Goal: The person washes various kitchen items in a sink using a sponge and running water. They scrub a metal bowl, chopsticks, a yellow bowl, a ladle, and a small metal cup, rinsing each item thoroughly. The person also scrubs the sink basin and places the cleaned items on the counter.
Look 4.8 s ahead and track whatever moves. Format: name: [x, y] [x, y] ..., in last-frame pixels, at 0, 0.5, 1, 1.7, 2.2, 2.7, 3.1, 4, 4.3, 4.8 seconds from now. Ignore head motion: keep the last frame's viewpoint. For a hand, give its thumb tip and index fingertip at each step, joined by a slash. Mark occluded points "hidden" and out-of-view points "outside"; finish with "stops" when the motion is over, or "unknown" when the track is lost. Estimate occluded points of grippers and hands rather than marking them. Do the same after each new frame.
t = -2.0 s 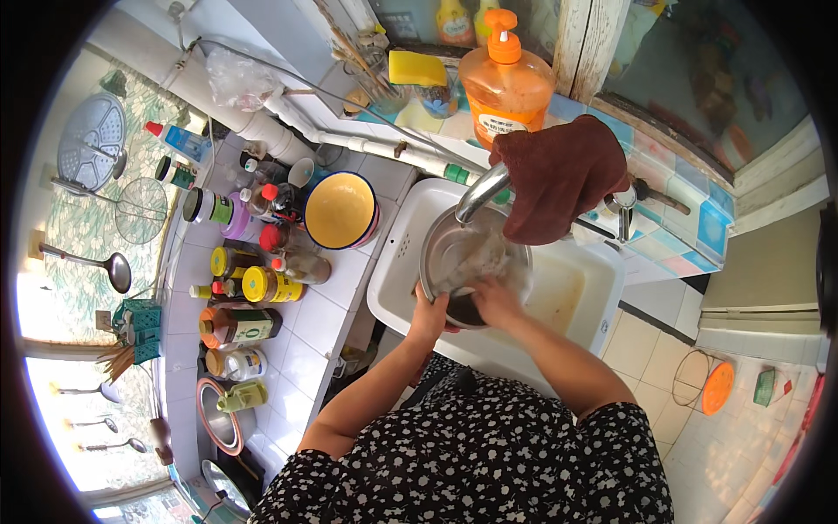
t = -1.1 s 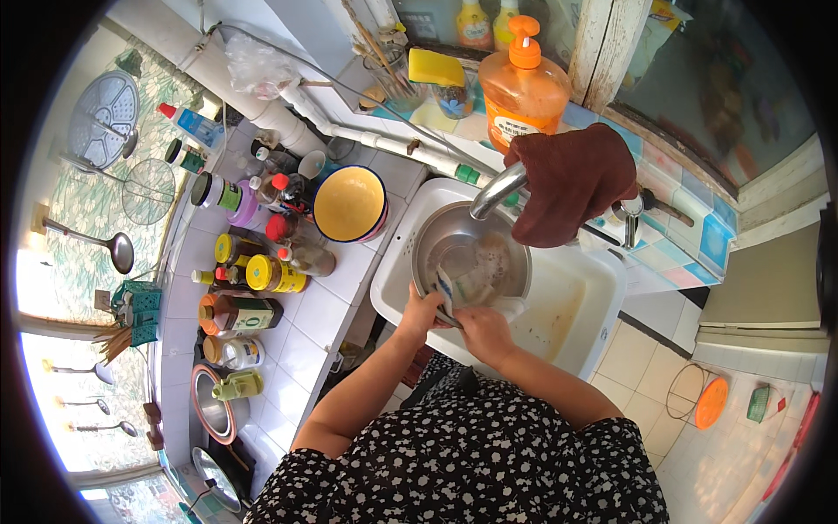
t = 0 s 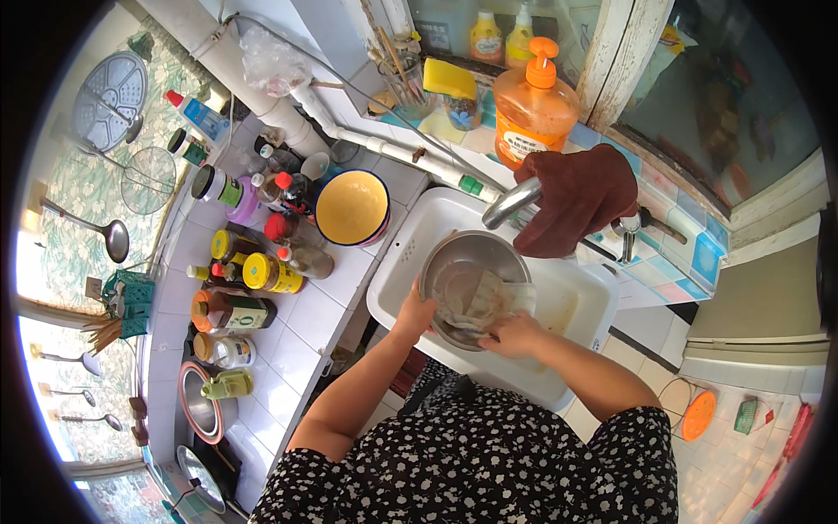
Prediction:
stainless steel bowl: [475, 288] [469, 281] [473, 275] [484, 286] [488, 291] [489, 302] [459, 264] [471, 270] [473, 257] [473, 290]
white dishcloth with blue stripes: [484, 304] [480, 298] [491, 277] [487, 267] [470, 286] [483, 262] [478, 301] [511, 267] [488, 293] [497, 260]
left hand: [434, 304]/[425, 273] [434, 304]/[426, 275] [442, 303]/[419, 269] [453, 313]/[437, 284] [455, 320]/[439, 285] [450, 320]/[438, 285] [434, 308]/[407, 280] [437, 293]/[435, 288] [456, 293]/[460, 290] [429, 291]/[423, 285]
right hand: [482, 343]/[491, 327] [493, 326]/[507, 324] [517, 285]/[537, 271] [479, 300]/[485, 291] [479, 290]/[485, 272] [487, 253]/[479, 233] [491, 285]/[492, 289] [517, 258]/[531, 247] [497, 285]/[499, 291] [503, 263]/[512, 251]

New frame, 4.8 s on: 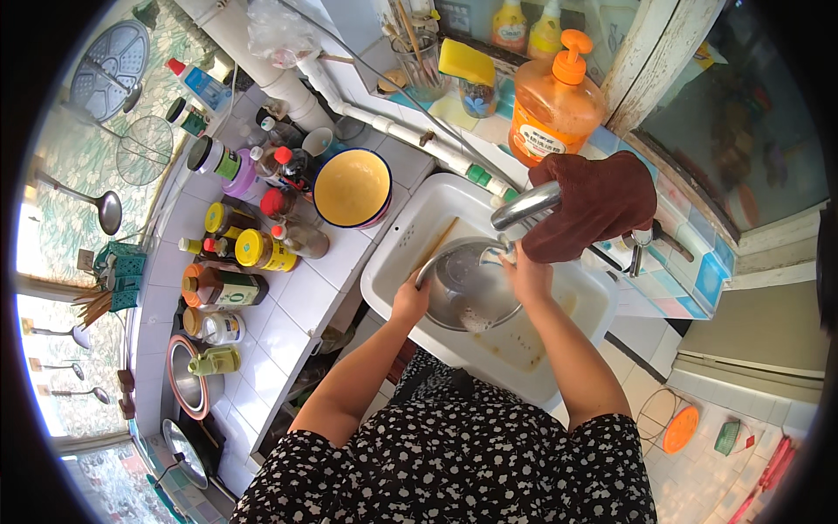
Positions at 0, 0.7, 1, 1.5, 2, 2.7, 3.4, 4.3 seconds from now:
stainless steel bowl: [471, 284] [474, 267] [483, 302] [495, 269] [470, 276] [477, 283] stops
white dishcloth with blue stripes: [499, 255] [512, 299] [517, 263] [469, 287] [529, 283] [515, 321] [514, 310] [498, 294]
pair of wooden chopsticks: [436, 245] [436, 245] [436, 245] [436, 245] [436, 245] [436, 245] [439, 247] [466, 260]
left hand: [426, 281]/[420, 274] [443, 323]/[453, 307] [464, 300]/[463, 300] [464, 272]/[473, 275] [418, 245]/[439, 251] [473, 327]/[479, 322] [425, 285]/[420, 274] [449, 302]/[450, 300]
right hand: [505, 260]/[515, 248] [519, 284]/[516, 291] [532, 251]/[530, 256] [473, 306]/[479, 280] [528, 265]/[517, 264] [525, 319]/[535, 303] [528, 304]/[516, 299] [509, 281]/[490, 276]

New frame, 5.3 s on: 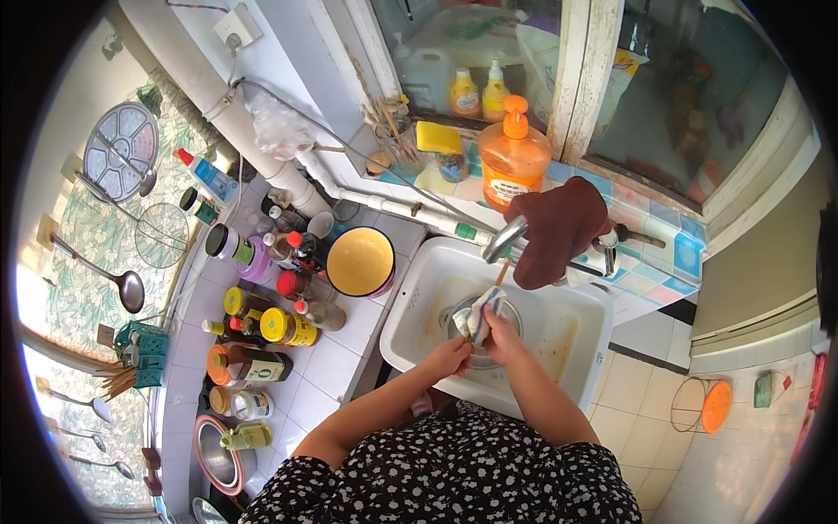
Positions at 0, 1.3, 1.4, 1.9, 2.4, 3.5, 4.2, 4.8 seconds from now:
white dishcloth with blue stripes: [477, 314] [594, 261] [603, 266] [514, 327] [451, 325] [444, 325] stops
pair of wooden chopsticks: [484, 307] [452, 298] [463, 304] [470, 306] [455, 301] [478, 322] [439, 310] [429, 302]
chrome faucet lever: [610, 261] [613, 254] [624, 250] stops
left hand: [470, 346]/[473, 354] [448, 284]/[455, 283] [458, 283]/[465, 280] [468, 292]/[472, 293] [457, 299]/[460, 299] [484, 309]/[485, 311] [446, 297]/[443, 295] [405, 296]/[403, 290]
right hand: [489, 306]/[479, 307] [598, 258]/[600, 255] [609, 257]/[611, 253] [521, 326]/[527, 318] [459, 310]/[455, 308] [472, 336]/[473, 336] [437, 316]/[433, 312] [451, 313]/[452, 309]

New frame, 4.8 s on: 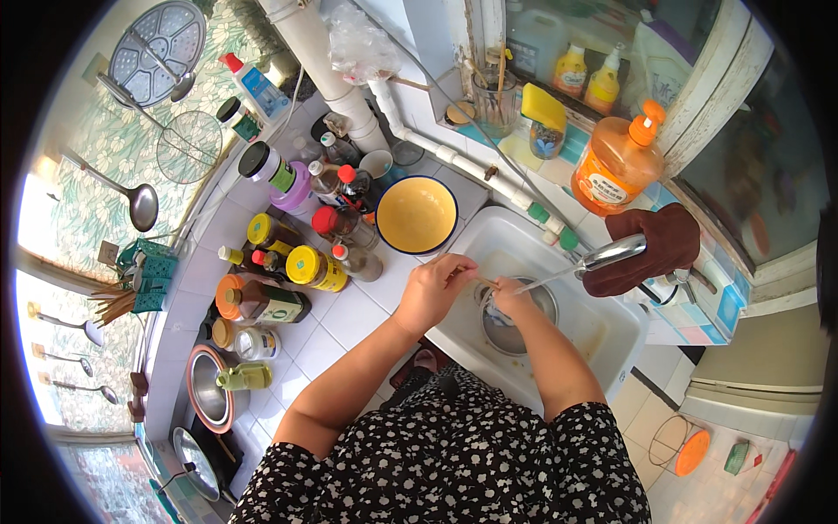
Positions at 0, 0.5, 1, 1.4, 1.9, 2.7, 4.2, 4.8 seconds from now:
pair of wooden chopsticks: [484, 280] [502, 298] [547, 319] [519, 293] [485, 261] [537, 320] [94, 327] [110, 299]
left hand: [470, 273]/[468, 265] [479, 264]/[480, 263] [534, 284]/[535, 286] [513, 242]/[516, 253] [477, 217]/[472, 227] [540, 281]/[532, 288] [87, 345]/[88, 342] [115, 302]/[107, 299]
right hand: [493, 291]/[494, 286] [515, 316]/[510, 323] [543, 329]/[537, 344] [521, 305]/[516, 326] [498, 252]/[474, 275] [531, 294]/[519, 306] [169, 309]/[164, 302] [130, 318]/[106, 302]

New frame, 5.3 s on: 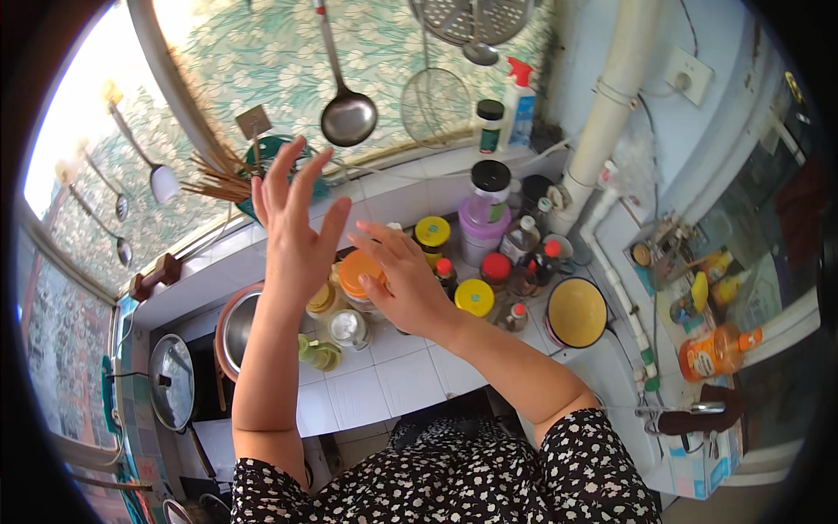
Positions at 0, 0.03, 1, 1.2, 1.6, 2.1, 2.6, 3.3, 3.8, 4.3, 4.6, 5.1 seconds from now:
stainless steel bowl: [576, 416] [576, 416] [572, 422] [577, 421] [602, 416] [605, 473] [614, 490] [632, 398] [637, 393] [618, 414] [627, 425] [612, 404]
white dishcloth with blue stripes: [570, 413] [570, 413] [570, 413] [577, 411] [566, 411] [608, 463] [627, 464] [585, 406] [594, 416] [596, 419] [598, 380] [608, 421]
left hand: [340, 203]/[331, 158] [386, 233]/[387, 189] [540, 418]/[534, 419] [548, 416]/[541, 419] [566, 415]/[562, 391] [568, 465]/[566, 466] [576, 487]/[573, 486] [587, 398]/[587, 365] [597, 410]/[586, 374] [586, 388]/[583, 379] [589, 399]/[582, 401] [578, 387]/[579, 377]
right hand: [372, 276]/[360, 238] [402, 296]/[395, 260] [571, 460]/[574, 452] [567, 439]/[573, 425] [571, 422]/[575, 406] [610, 475]/[604, 469] [631, 476]/[625, 474] [577, 426]/[581, 403] [587, 424]/[596, 414] [591, 440]/[593, 429] [619, 397]/[611, 381] [594, 442]/[599, 435]

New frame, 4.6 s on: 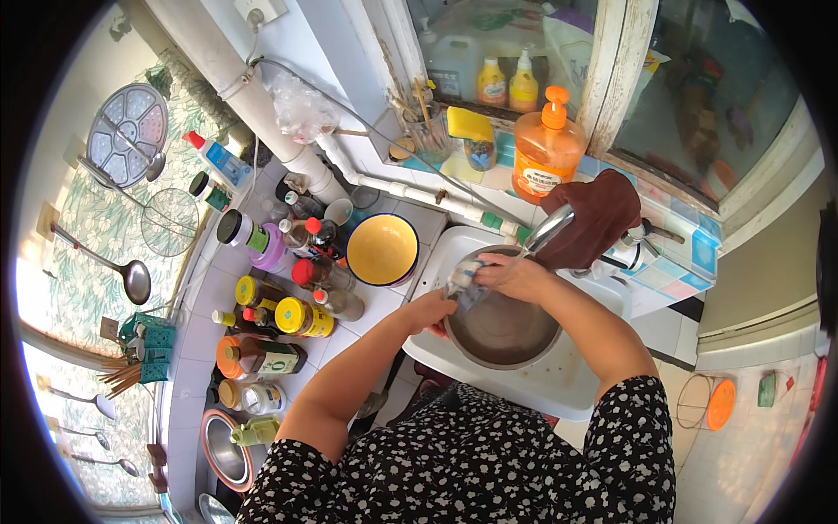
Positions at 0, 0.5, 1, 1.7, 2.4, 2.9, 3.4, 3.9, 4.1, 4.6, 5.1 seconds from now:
stainless steel bowl: [503, 309] [476, 299] [499, 322] [486, 310] [466, 300] [473, 273] [480, 300] [488, 283] [478, 282] [490, 296] [477, 300]
white dishcloth with blue stripes: [465, 282] [514, 307] [499, 301] [496, 280] [514, 309] [492, 293] [514, 305] [508, 338] [507, 335] [471, 294] [490, 275]
left hand: [453, 311]/[456, 316] [440, 306]/[442, 295] [467, 314]/[467, 312] [475, 305]/[480, 305] [426, 290]/[441, 287] [459, 281]/[469, 274] [495, 331]/[496, 326] [474, 329]/[446, 293] [460, 322]/[441, 296] [458, 331]/[453, 313] [447, 335]/[449, 321]
right hand: [499, 280]/[478, 273] [514, 337]/[517, 326] [507, 325]/[501, 308] [495, 293]/[502, 278] [515, 285]/[503, 292] [491, 308]/[502, 291] [518, 287]/[520, 282] [515, 321]/[519, 309] [514, 312]/[514, 306] [459, 328]/[462, 299] [503, 301]/[493, 286]

